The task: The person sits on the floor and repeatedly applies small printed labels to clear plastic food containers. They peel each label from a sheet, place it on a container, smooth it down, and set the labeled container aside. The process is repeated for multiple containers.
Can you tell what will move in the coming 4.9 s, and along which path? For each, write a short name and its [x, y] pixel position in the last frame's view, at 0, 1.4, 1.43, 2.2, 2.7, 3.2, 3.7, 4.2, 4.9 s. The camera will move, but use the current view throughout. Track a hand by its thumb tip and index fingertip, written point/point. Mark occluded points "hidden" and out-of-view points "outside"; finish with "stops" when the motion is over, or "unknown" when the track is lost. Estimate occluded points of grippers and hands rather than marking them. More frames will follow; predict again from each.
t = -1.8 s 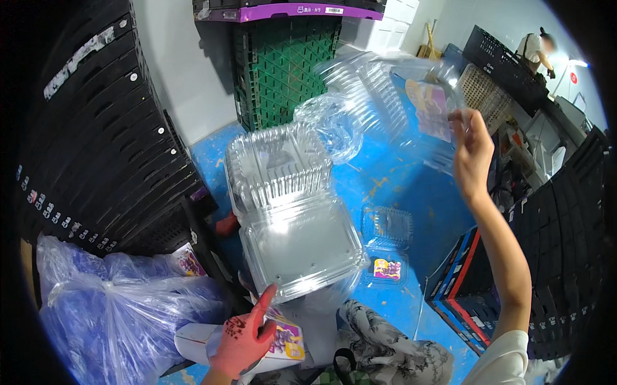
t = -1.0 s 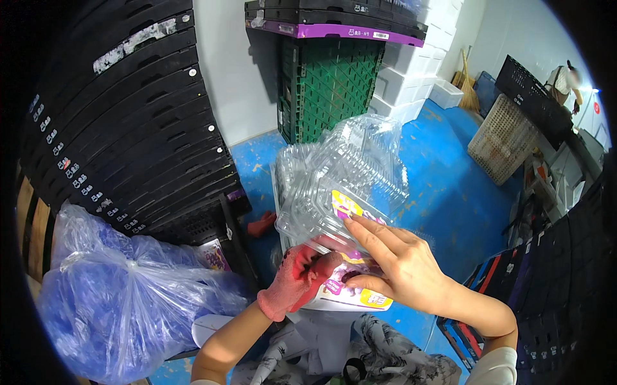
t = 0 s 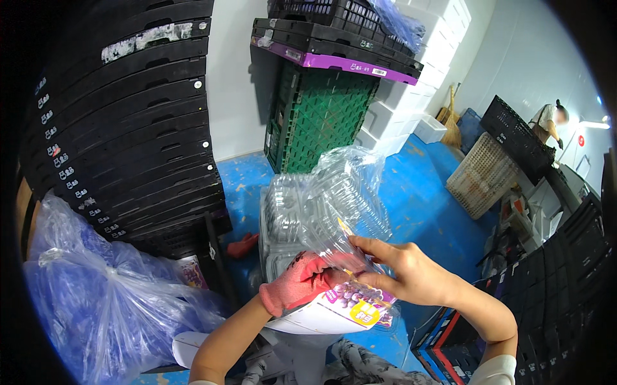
clear plastic clamshell container: [347, 214] [372, 212] [373, 213] [392, 283] [385, 290] [390, 288] stops
clear plastic clamshell container: [340, 220] [331, 247] [327, 247] [291, 241] [308, 249] [326, 251] [317, 236] [315, 244] [315, 244]
sheet of grape labels: [337, 308] [347, 315] [342, 314] [255, 294] [294, 311] [316, 313] [233, 367] [255, 302] [261, 334]
purple and yellow grape label: hidden hidden hidden hidden hidden hidden hidden [265, 337] [270, 357]
purple and yellow grape label: hidden hidden hidden hidden hidden hidden hidden [256, 300] [266, 319]
purple and yellow grape label: hidden hidden hidden hidden hidden hidden hidden [242, 265] [239, 312]
left hand: [337, 277]/[353, 262] [327, 303]/[337, 292] [317, 305]/[326, 295] [203, 310]/[212, 289] [259, 332]/[257, 309] [279, 351]/[288, 340] [193, 367]/[182, 358] [252, 345]/[236, 310] [252, 357]/[246, 335]
right hand: [359, 286]/[356, 238] [417, 222]/[412, 194] [422, 216]/[417, 196] [404, 305]/[402, 296] [393, 316]/[393, 301] [382, 265]/[394, 246] [355, 231]/[361, 210] [268, 344]/[260, 324] [271, 352]/[263, 346]

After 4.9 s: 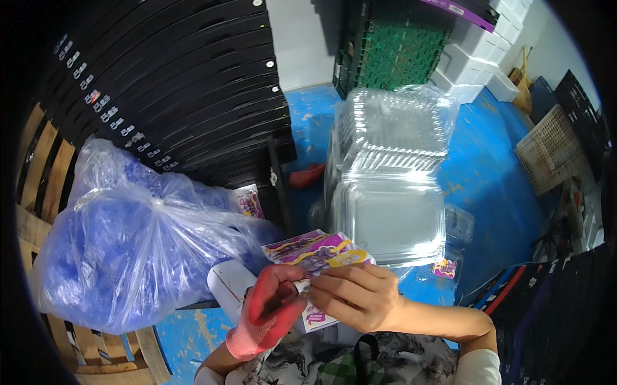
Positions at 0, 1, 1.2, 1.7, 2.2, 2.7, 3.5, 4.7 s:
clear plastic clamshell container: [390, 175] [390, 175] [390, 175] [390, 175] [390, 175] [390, 174] [444, 110] [452, 242]
sheet of grape labels: [318, 274] [287, 327] [331, 328] [338, 312] [328, 313] [290, 343] [311, 335] [358, 287]
purple and yellow grape label: [323, 303] [404, 216] [396, 221] [394, 221] [392, 222] [399, 203] [480, 136] [446, 266]
purple and yellow grape label: [328, 256] hidden hidden hidden hidden hidden hidden [359, 290]
purple and yellow grape label: [297, 245] hidden hidden hidden hidden hidden hidden [373, 232]
left hand: [301, 300]/[300, 274] [270, 310]/[296, 270] [338, 309]/[361, 261] [373, 270]/[369, 213] [332, 277]/[341, 230] [332, 310]/[354, 269] [342, 278]/[362, 235] [301, 287]/[282, 227]
right hand: [326, 298]/[318, 290] [426, 227]/[427, 229] [422, 224]/[424, 228] [416, 222]/[420, 227] [402, 273]/[403, 230] [418, 255]/[414, 227] [519, 163]/[521, 152] [416, 280]/[429, 248]

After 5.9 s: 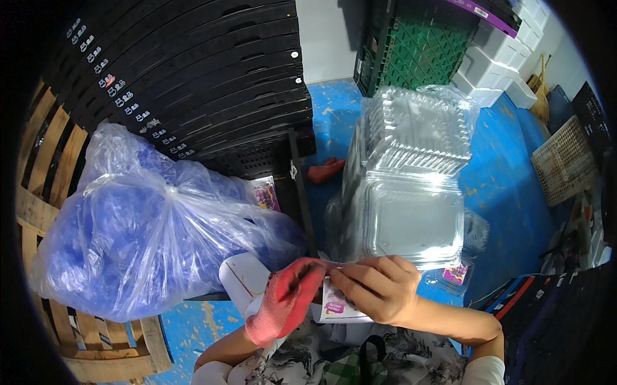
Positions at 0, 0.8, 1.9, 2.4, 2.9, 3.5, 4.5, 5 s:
clear plastic clamshell container: [413, 177] [413, 177] [413, 177] [413, 177] [416, 173] [506, 107] [475, 246] [475, 246]
sheet of grape labels: [339, 296] [263, 263] [359, 304] [322, 324] [347, 327] [338, 316] [390, 277] [390, 295]
purple and yellow grape label: [342, 298] [476, 214] [410, 226] [407, 227] [421, 204] [543, 131] [502, 224] [471, 266]
purple and yellow grape label: hidden [229, 185] [374, 302] [335, 322] [360, 327] [354, 313] [404, 268] [392, 292]
left hand: [319, 272]/[330, 268] [212, 233]/[204, 219] [393, 263]/[389, 215] [347, 291]/[348, 257] [375, 297]/[380, 247] [360, 284]/[377, 239] [366, 245]/[369, 205] [366, 283]/[369, 235]
right hand: [348, 281]/[340, 273] [503, 215]/[510, 194] [434, 233]/[439, 240] [418, 274]/[420, 226] [453, 246]/[444, 209] [552, 180]/[555, 162] [453, 274]/[456, 267] [390, 270]/[392, 256]

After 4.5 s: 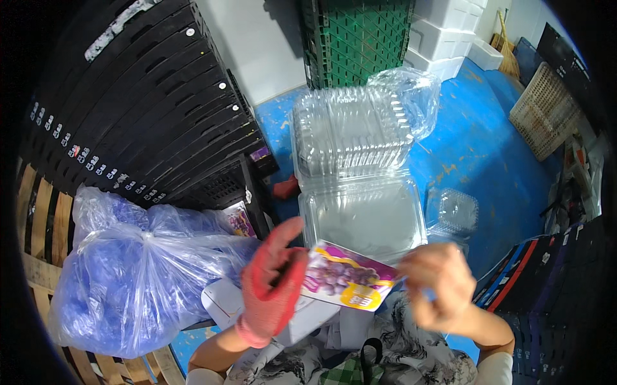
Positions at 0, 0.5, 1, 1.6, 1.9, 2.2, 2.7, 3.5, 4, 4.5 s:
sheet of grape labels: [333, 289] [337, 306] [336, 306] [340, 306] [337, 304] [320, 310] [259, 287] hidden hidden hidden
purple and yellow grape label: [465, 205] [439, 258] stops
purple and yellow grape label: [347, 277] [339, 303] [338, 303] [342, 303] [339, 301] [325, 303] [450, 222] [367, 227] [364, 225] [367, 219]
left hand: [302, 259]/[294, 221] [314, 296]/[302, 249] [318, 295]/[308, 253] [321, 293]/[312, 249] [321, 290]/[312, 247] [315, 282]/[308, 245] [154, 253]/[148, 226] [361, 307]/[369, 272] [363, 277]/[363, 236] [330, 284]/[296, 239]
right hand: [407, 275]/[403, 270] [335, 281]/[330, 267] [350, 287]/[333, 276] [350, 287]/[339, 277] [346, 287]/[337, 278] [343, 299]/[331, 291] [466, 207]/[469, 190] [394, 227]/[400, 228] [385, 243]/[390, 212] [390, 266]/[378, 235]

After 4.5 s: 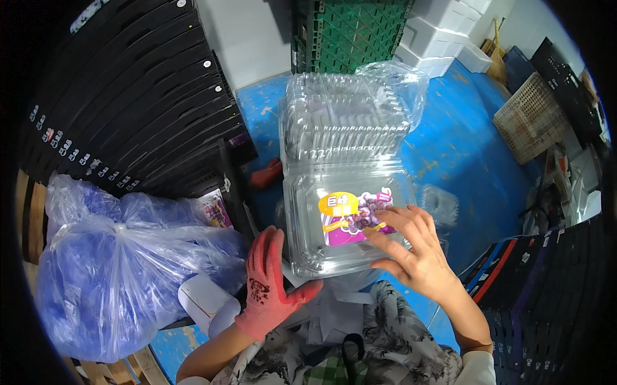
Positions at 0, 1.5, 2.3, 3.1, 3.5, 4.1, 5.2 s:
clear plastic clamshell container: [345, 166] [351, 162] [526, 63] [435, 236] [441, 231] hidden [432, 235]
purple and yellow grape label: [357, 216] [361, 177] [557, 81] [428, 258] [426, 260] hidden [427, 256]
stack of grape label sheets: [213, 210] [213, 210] [213, 210] [213, 210] [214, 206] [213, 204] [116, 225]
left hand: [314, 282]/[280, 234] [325, 268]/[278, 215] [330, 268]/[337, 248] [190, 237]/[181, 218] [230, 213]/[219, 199] [226, 224]/[228, 215] [83, 193]/[86, 159]
right hand: [379, 265]/[369, 233] [391, 219]/[397, 191] [570, 125]/[564, 113] [437, 277]/[440, 250] [431, 264]/[432, 248] [432, 287]/[433, 276] [456, 212]/[456, 199]

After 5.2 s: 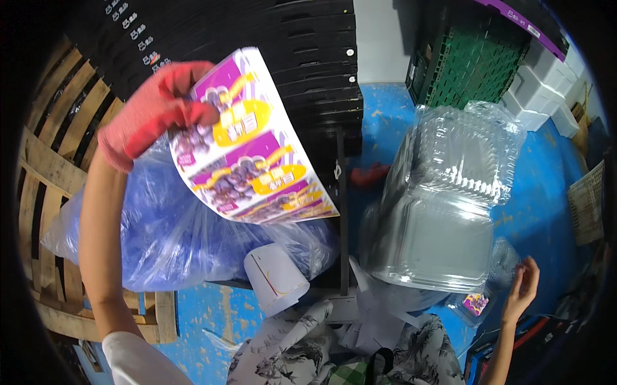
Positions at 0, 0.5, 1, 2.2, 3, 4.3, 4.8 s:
stack of grape label sheets: [246, 164] [234, 195] [316, 253] [313, 236] stops
sheet of grape labels: hidden hidden hidden [393, 220] [425, 201] [390, 256] [388, 253]
left hand: [216, 116]/[225, 86] [145, 92]/[200, 29] [305, 192]/[305, 180] [396, 153]/[404, 146] [389, 292]/[400, 260] [378, 253]/[392, 240] [380, 244]/[391, 236]
right hand: [522, 271]/[526, 259] [338, 292]/[346, 274] [337, 288]/[343, 256] [408, 279]/[409, 226] [438, 188]/[432, 174] [407, 263]/[411, 244] [403, 263]/[406, 248]

